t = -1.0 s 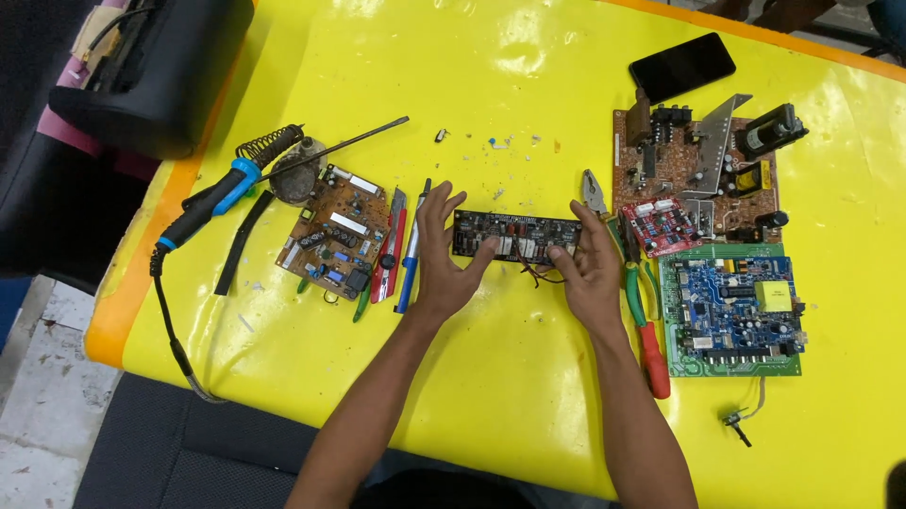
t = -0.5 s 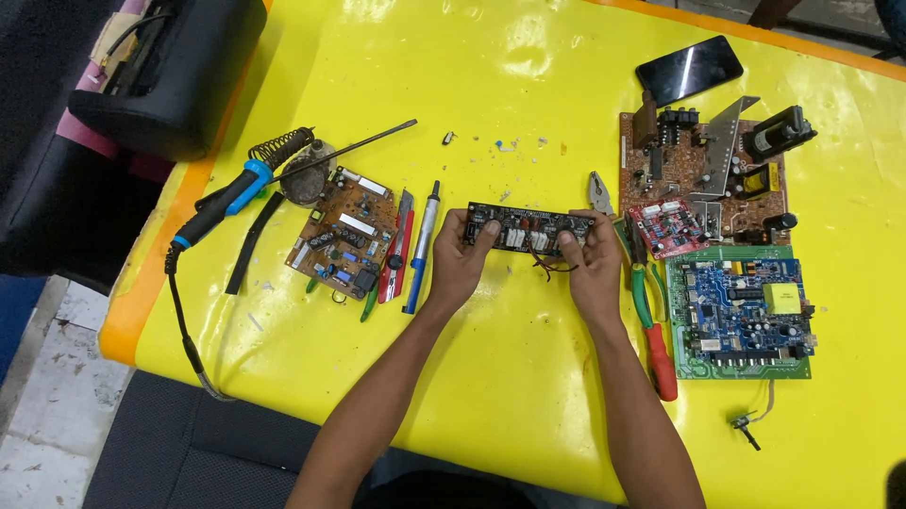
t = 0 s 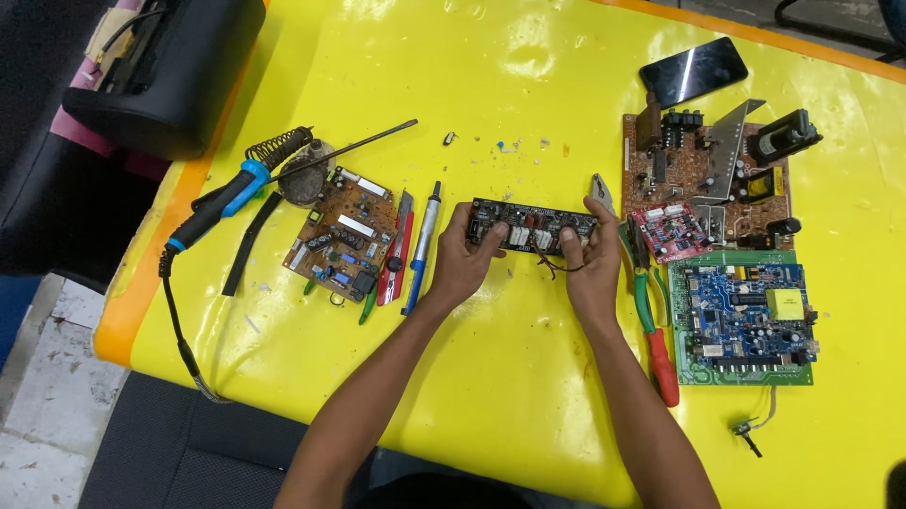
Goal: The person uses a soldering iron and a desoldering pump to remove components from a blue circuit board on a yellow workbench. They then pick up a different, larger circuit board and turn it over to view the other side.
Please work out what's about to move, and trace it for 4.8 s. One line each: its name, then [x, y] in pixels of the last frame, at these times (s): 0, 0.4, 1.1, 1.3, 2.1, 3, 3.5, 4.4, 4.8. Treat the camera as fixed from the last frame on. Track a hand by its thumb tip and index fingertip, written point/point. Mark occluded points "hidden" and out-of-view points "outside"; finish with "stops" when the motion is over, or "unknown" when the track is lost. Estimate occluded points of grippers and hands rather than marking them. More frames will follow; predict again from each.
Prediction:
left hand: [500, 224]/[492, 208] [485, 217]/[485, 203] [490, 223]/[482, 212] [488, 217]/[485, 203] [486, 218]/[483, 216] [500, 216]/[486, 220] [503, 226]/[481, 197] [500, 225]/[481, 199] [487, 223]/[476, 189]
right hand: [569, 227]/[589, 193] [569, 220]/[583, 187] [568, 229]/[585, 192] [567, 227]/[586, 189] [566, 221]/[580, 199] [566, 220]/[574, 204] [571, 220]/[576, 205] [593, 217]/[576, 196] [576, 222]/[576, 200]

